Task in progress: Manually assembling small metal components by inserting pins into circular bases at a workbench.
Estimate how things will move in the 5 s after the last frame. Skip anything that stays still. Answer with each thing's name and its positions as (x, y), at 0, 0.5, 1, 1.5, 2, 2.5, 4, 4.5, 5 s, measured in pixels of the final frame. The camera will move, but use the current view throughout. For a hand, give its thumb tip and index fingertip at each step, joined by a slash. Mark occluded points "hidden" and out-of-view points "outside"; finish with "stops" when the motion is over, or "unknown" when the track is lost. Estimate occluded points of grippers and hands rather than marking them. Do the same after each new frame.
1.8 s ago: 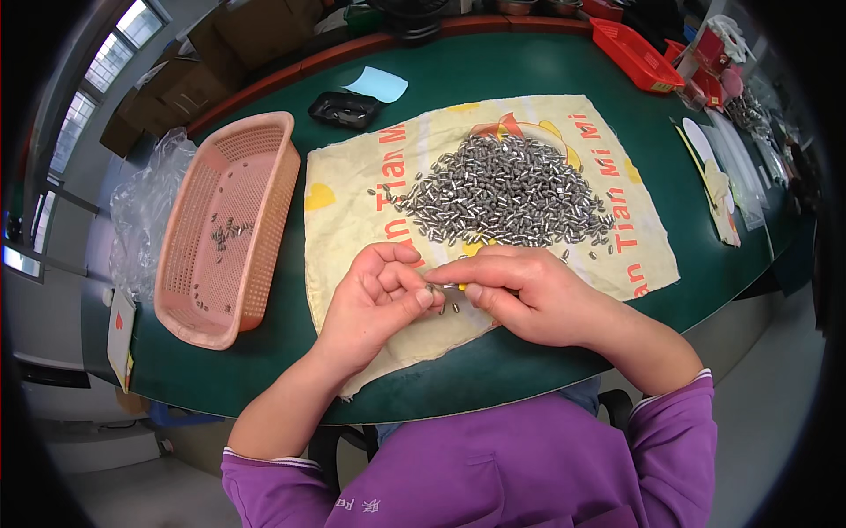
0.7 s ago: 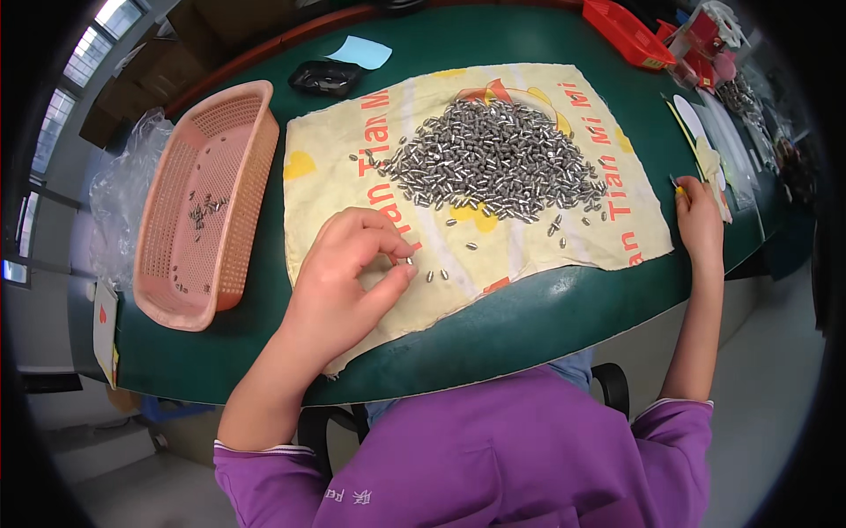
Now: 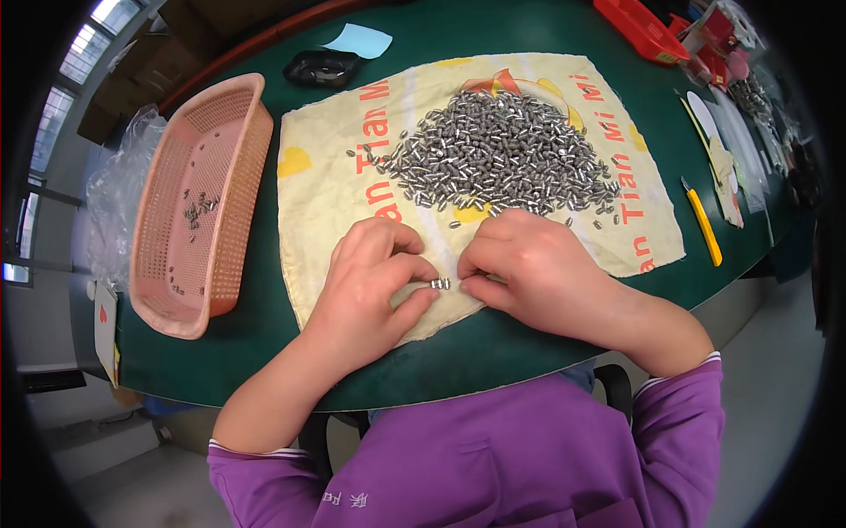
left hand: (421, 294)/(423, 276) (421, 296)/(425, 276) (425, 304)/(427, 289) (430, 307)/(429, 287) (433, 318)/(456, 296) (428, 330)/(445, 311) (420, 294)/(436, 234) (422, 285)/(435, 222) (428, 296)/(442, 234)
right hand: (471, 285)/(473, 274) (468, 288)/(471, 274) (463, 296)/(466, 282) (466, 303)/(464, 284) (480, 240)/(479, 223) (476, 245)/(475, 229) (458, 282)/(451, 272) (462, 277)/(459, 259) (466, 299)/(472, 280)

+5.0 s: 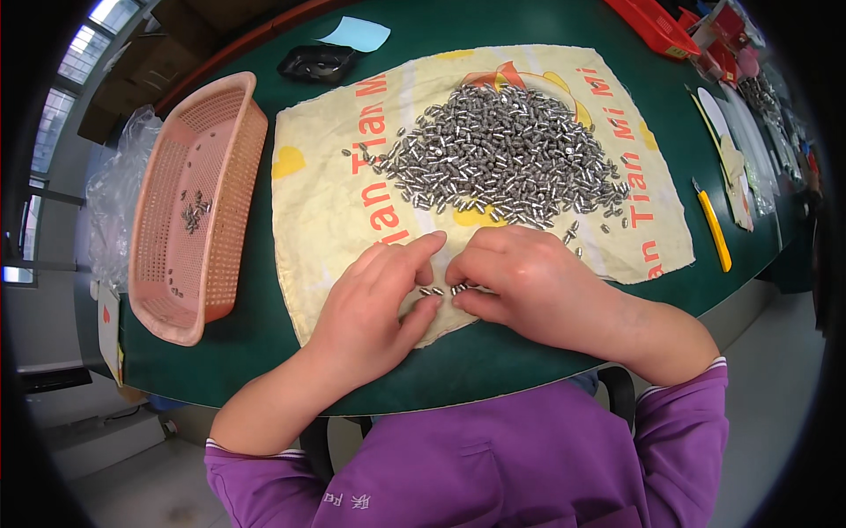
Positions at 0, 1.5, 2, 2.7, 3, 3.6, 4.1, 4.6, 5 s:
yellow utility knife: (714, 227) (714, 227) (714, 227) (714, 227) (714, 227) (714, 227) (714, 227) (714, 227) (715, 207)
small silver metal piece: hidden hidden hidden hidden hidden hidden (421, 295) (423, 289) (390, 247)
left hand: (427, 301)/(441, 238) (409, 294)/(435, 228) (418, 309)/(427, 223) (401, 311)/(405, 225) unknown
right hand: (466, 306)/(473, 286) (462, 304)/(465, 284) (460, 305)/(461, 284) (463, 305)/(468, 290) (459, 307)/(464, 292) (462, 304)/(466, 291) (463, 300)/(466, 286) (463, 293)/(467, 278) (697, 160)/(709, 130)

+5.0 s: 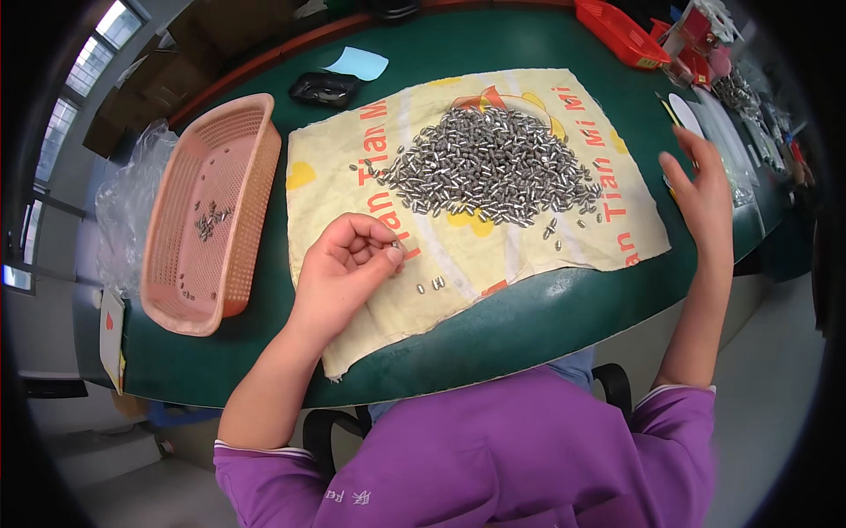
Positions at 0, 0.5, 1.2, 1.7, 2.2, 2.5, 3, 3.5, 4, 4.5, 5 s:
yellow utility knife: (684, 196) (677, 166) (444, 249) (448, 254) (451, 243) (446, 256) (450, 257) (537, 173) (586, 124) (602, 147) (602, 147)
small silver metal piece: (395, 246) (408, 236) (409, 248) (413, 254) (413, 256) (414, 256) (413, 255) (406, 260) (396, 265) (420, 291) hidden
left hand: (396, 251)/(389, 236) (402, 246)/(398, 229) (404, 256)/(392, 216) (407, 261)/(393, 214) (408, 264)/(388, 209) (407, 263)/(388, 210) (406, 262)/(388, 209) (407, 267)/(392, 218) (394, 273)/(392, 260) (420, 305)/(416, 288) (425, 306)/(420, 289)
right hand: (667, 160)/(678, 132) (674, 184)/(664, 162) (460, 255)/(411, 230) (459, 261)/(415, 242) (469, 249)/(420, 227) (462, 262)/(413, 243) (465, 262)/(412, 239) (508, 184)/(469, 154) (584, 126)/(578, 104) (457, 289)/(453, 275) (451, 301)/(452, 286)

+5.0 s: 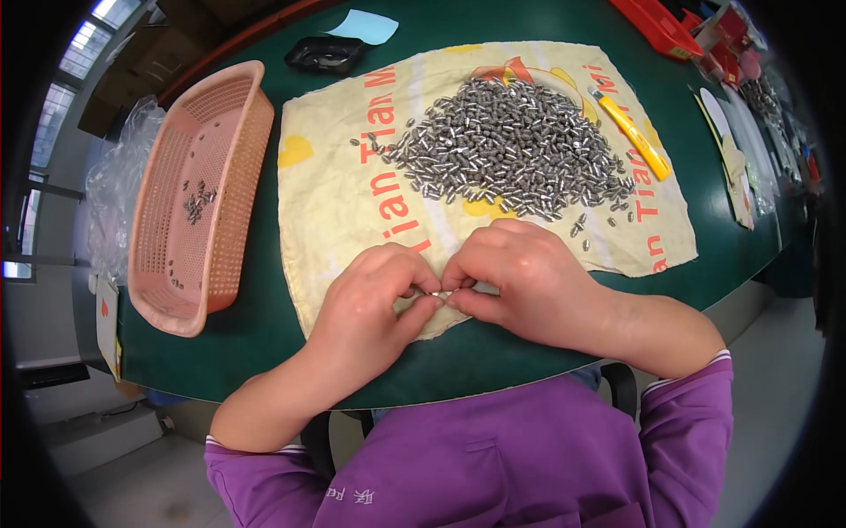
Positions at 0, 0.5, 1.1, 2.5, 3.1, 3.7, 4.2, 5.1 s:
small bunch of silver metal pieces: hidden hidden hidden hidden (432, 281) (449, 275) (449, 276) (454, 256)
left hand: (430, 304)/(426, 287) (424, 303)/(430, 250) (417, 303)/(430, 246) (440, 305)/(451, 280) (420, 296)/(415, 272) (424, 283)/(428, 263) (440, 283)/(441, 267) (431, 256)/(431, 222)
right hand: (461, 301)/(462, 285) (469, 304)/(460, 282) (470, 305)/(457, 282) (475, 268)/(472, 258) (467, 281)/(456, 267) (475, 273)/(471, 263) (477, 275)/(478, 263) (468, 266)/(455, 238)

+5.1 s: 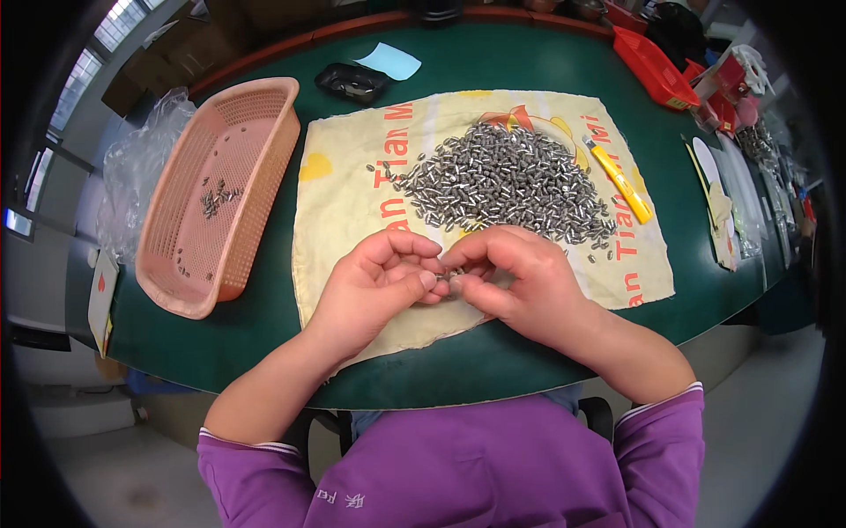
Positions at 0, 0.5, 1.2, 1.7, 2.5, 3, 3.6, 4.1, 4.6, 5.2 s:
left hand: (427, 274)/(429, 245) (432, 284)/(431, 241) (430, 274)/(431, 230) (414, 263)/(433, 254) (427, 289)/(421, 248) (428, 297)/(417, 265) (439, 296)/(428, 281) (433, 296)/(425, 279) (428, 291)/(423, 230) (265, 208)/(266, 184)
right hand: (458, 285)/(450, 259) (457, 277)/(441, 234) (458, 260)/(448, 251) (459, 256)/(447, 254) (454, 284)/(450, 268) (447, 289)/(443, 273) (450, 290)/(444, 273) (451, 286)/(451, 251) (452, 286)/(450, 265) (491, 224)/(481, 204)

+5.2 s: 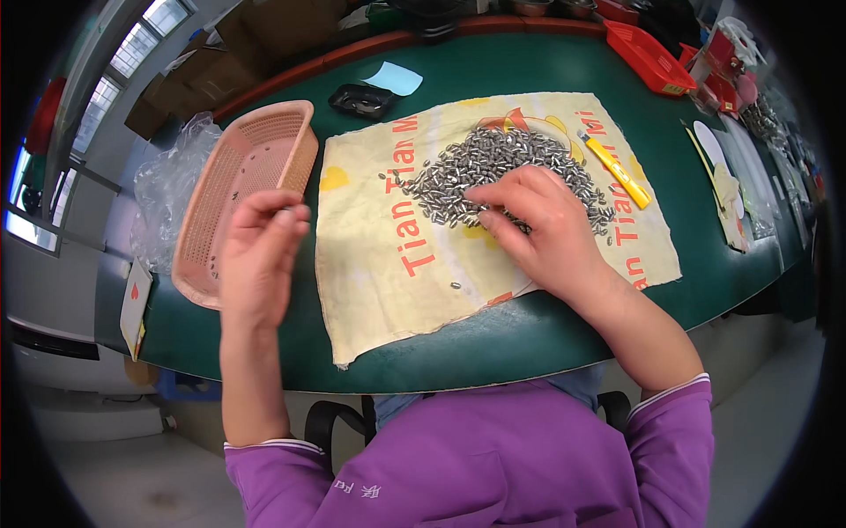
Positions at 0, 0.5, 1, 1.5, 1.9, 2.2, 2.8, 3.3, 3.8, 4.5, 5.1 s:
small bunch of silver metal pieces: hidden (466, 224) (451, 256) (441, 284) (448, 288) (449, 291) (453, 295) stops
left hand: (287, 218)/(287, 197) (392, 250)/(400, 212) (433, 280)/(444, 234) (431, 293)/(436, 272) (430, 300)/(430, 287) (432, 306)/(427, 291) (435, 308)/(438, 289) stops
right hand: (486, 220)/(475, 202) (480, 235)/(471, 218) (478, 259)/(470, 245) (473, 290)/(470, 278) (469, 293)/(468, 281) (469, 292)/(466, 280) (475, 295)/(479, 285) (463, 304)/(467, 292) (466, 309)/(468, 294) (474, 307)/(471, 290) (471, 308)/(476, 294)

